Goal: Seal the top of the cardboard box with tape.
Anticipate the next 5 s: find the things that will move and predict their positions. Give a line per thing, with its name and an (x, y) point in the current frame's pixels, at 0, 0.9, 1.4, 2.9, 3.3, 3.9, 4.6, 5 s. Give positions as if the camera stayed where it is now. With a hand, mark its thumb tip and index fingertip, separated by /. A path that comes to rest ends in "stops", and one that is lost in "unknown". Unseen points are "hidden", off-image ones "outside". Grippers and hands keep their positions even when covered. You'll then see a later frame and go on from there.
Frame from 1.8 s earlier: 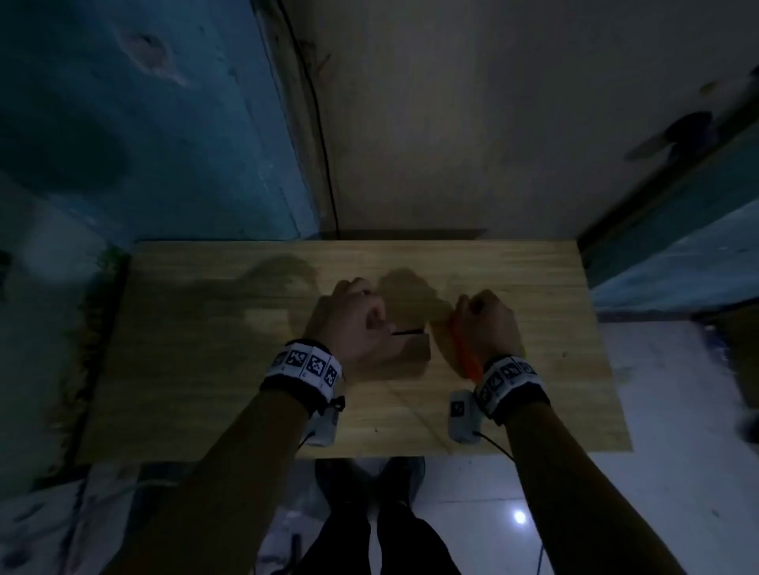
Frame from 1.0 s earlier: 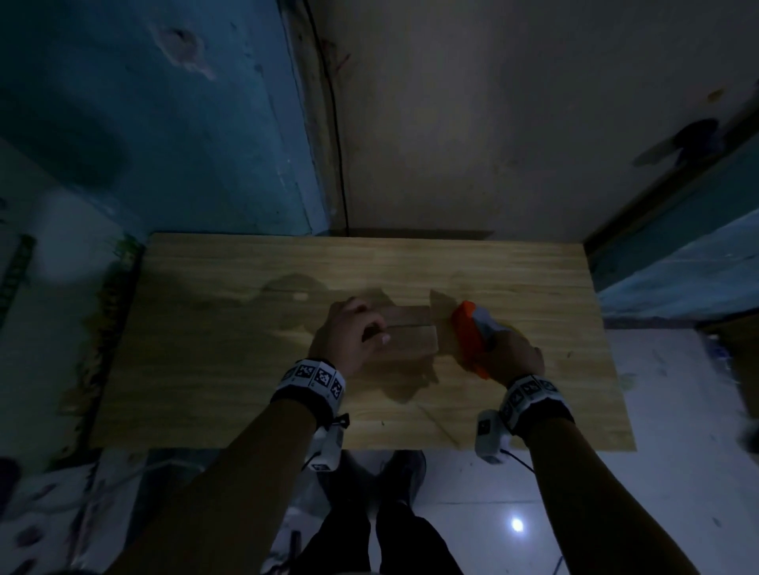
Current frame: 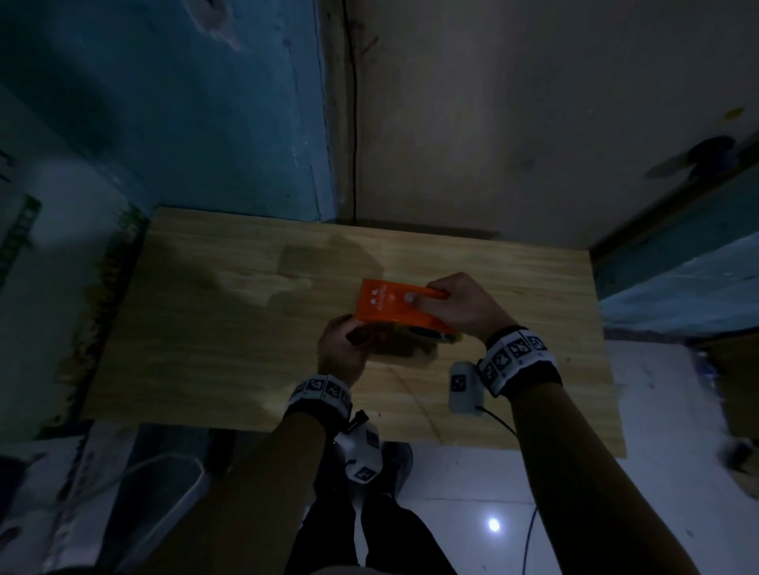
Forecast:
small cardboard box: (396, 343) (385, 338) (381, 340) (386, 345) (386, 345) (386, 345) (389, 347) (398, 346)
orange tape dispenser: (401, 308) (383, 304) (382, 307) (388, 316) stops
left hand: (382, 332)/(375, 325) (358, 326)/(364, 320) (317, 312)/(344, 316) (344, 338)/(352, 341) (351, 349)/(350, 345) (354, 344)/(357, 350) (397, 347)/(375, 329) (395, 348)/(379, 333)
right hand: (405, 290)/(419, 312) (385, 285)/(397, 302) (385, 292)/(393, 306) (386, 298)/(411, 316) stops

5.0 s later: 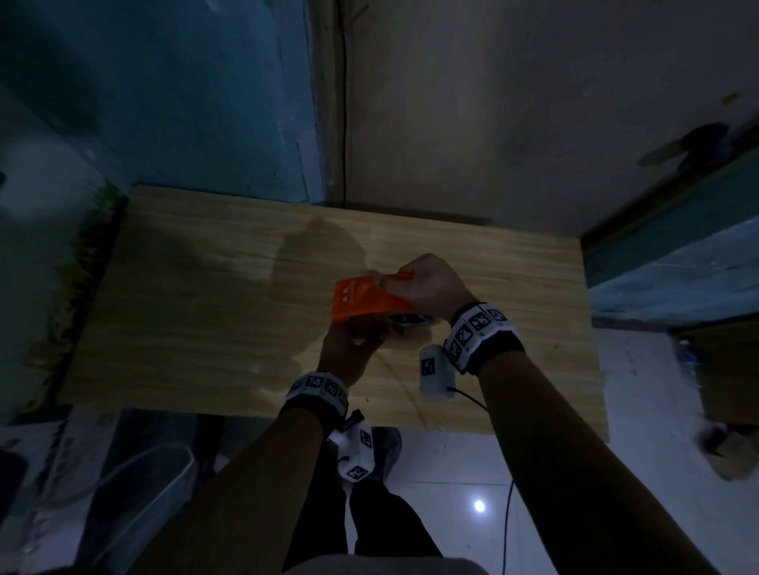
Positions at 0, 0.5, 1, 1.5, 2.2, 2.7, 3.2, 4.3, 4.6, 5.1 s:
small cardboard box: (385, 331) (386, 329) (382, 331) (394, 333) (403, 319) stops
orange tape dispenser: (377, 299) (378, 299) (382, 301) (401, 306) (456, 314) (485, 324) (510, 328) (476, 322) (476, 331) (489, 303)
left hand: (383, 333)/(366, 318) (389, 346)/(379, 327) (374, 339)/(350, 331) (374, 340)/(339, 301) (373, 338)/(352, 280) (376, 340)/(356, 281) (375, 339)/(356, 282) (375, 340)/(355, 282) (375, 338)/(352, 279) (377, 341)/(359, 279)
right hand: (373, 275)/(403, 298) (375, 275)/(406, 300) (367, 285)/(411, 295) (395, 296)/(432, 300) (455, 306)/(490, 321) (487, 315)/(511, 332) (512, 323)/(532, 337) (467, 316)/(500, 320) (471, 321)/(503, 321) (496, 310)/(505, 313)

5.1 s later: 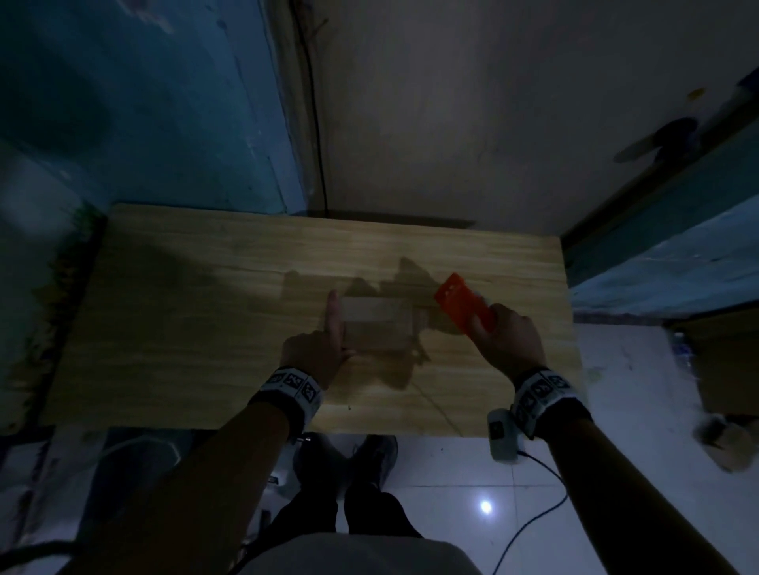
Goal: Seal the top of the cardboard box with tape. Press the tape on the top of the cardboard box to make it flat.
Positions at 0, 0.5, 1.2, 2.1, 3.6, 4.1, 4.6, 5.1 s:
orange tape dispenser: (465, 306) (459, 331) (469, 330) stops
left hand: (353, 349)/(331, 289) (354, 348)/(333, 289) (349, 347)/(330, 290) (353, 345)/(328, 289) (338, 307)/(329, 294) (356, 306)/(339, 296) (335, 308)/(344, 323) (327, 302)/(342, 322)
right hand: (469, 313)/(480, 315) (448, 349)/(460, 336) (422, 313)/(415, 324) (381, 295)/(406, 282) (385, 295)/(396, 289) (381, 300)/(398, 292) (399, 295)/(396, 291) (398, 293)/(409, 292)

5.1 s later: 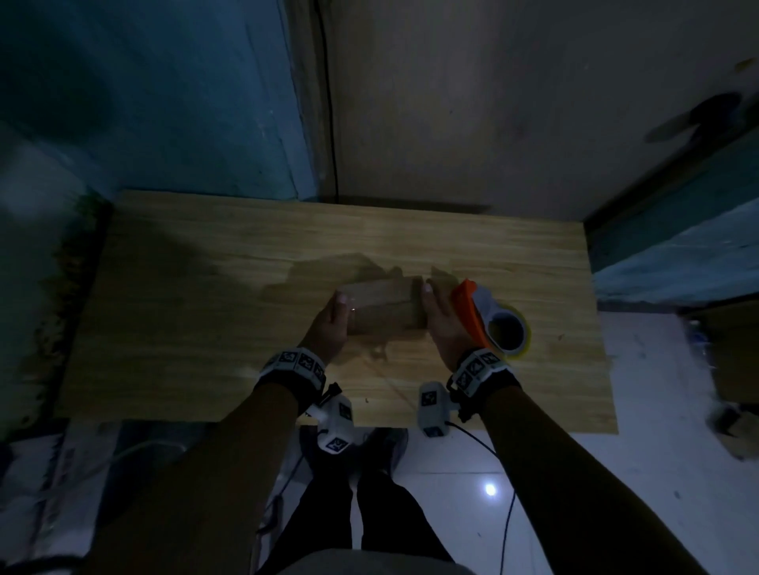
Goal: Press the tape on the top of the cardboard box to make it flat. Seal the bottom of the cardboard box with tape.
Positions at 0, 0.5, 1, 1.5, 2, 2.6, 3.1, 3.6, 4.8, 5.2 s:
small cardboard box: (384, 306) (388, 310) (377, 296) (369, 325) (373, 325) (373, 327) (371, 331) (358, 340) stops
orange tape dispenser: (490, 319) (490, 319) (490, 319) (490, 319) (490, 319) (479, 315) (387, 286) (345, 308) (347, 298) (354, 307)
left hand: (345, 293)/(361, 315) (352, 291)/(355, 298) (339, 306)/(326, 278) (339, 325)/(322, 293) (348, 322)/(350, 316) (347, 324)/(348, 315) (345, 321)/(347, 314) (336, 326)/(334, 325) (296, 307)/(303, 314) (301, 313)/(312, 326)
right hand: (419, 284)/(429, 282) (432, 292)/(420, 294) (415, 314)/(434, 288) (403, 331)/(424, 309) (401, 335)/(399, 308) (468, 334)/(482, 335) (399, 290)/(403, 297) (343, 300)/(365, 313) (345, 276)/(376, 296) (351, 288)/(376, 308)

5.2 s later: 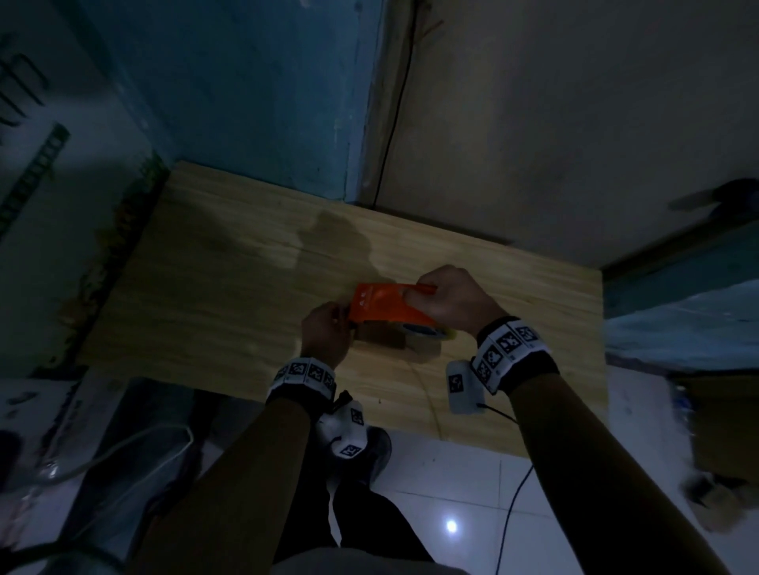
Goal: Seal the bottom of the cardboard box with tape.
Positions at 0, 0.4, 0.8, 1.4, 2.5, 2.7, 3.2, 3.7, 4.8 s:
left hand: (342, 304)/(348, 319) (349, 316)/(350, 327) (356, 315)/(353, 330) (355, 319)/(357, 310) (384, 330)/(381, 319) (381, 327)/(377, 314) (377, 323)/(377, 317) (389, 333)/(374, 307) (394, 332)/(392, 329)

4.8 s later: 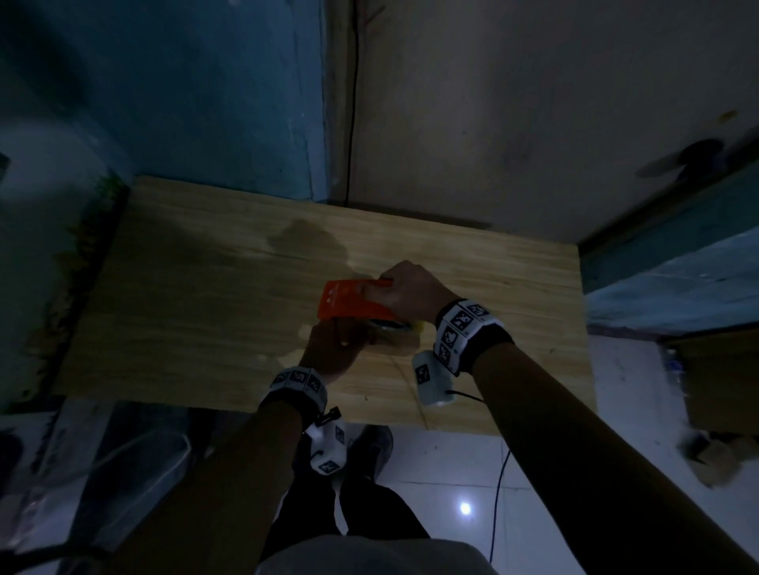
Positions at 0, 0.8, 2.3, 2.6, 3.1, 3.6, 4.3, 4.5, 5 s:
small cardboard box: (379, 333) (379, 336) (388, 339) (387, 337) (387, 336) (387, 342) (392, 331) (396, 330) (404, 333)
orange tape dispenser: (363, 302) (363, 304) (374, 307) (373, 306) (374, 306) (393, 311) (445, 319) (458, 324) (462, 329)
left hand: (370, 329)/(368, 326) (368, 340)/(357, 320) (359, 325)/(359, 319) (355, 319)/(359, 319) (352, 320)/(357, 317) (361, 323)/(361, 321) (365, 325)/(360, 326) (365, 324)/(363, 327) (360, 305)/(368, 300)
right hand: (357, 284)/(389, 304) (354, 283)/(392, 303) (370, 285)/(406, 306) (368, 283)/(404, 304) (367, 284)/(398, 305) (386, 294)/(428, 309) (445, 306)/(475, 328) (461, 314)/(492, 335) (464, 322)/(485, 340)

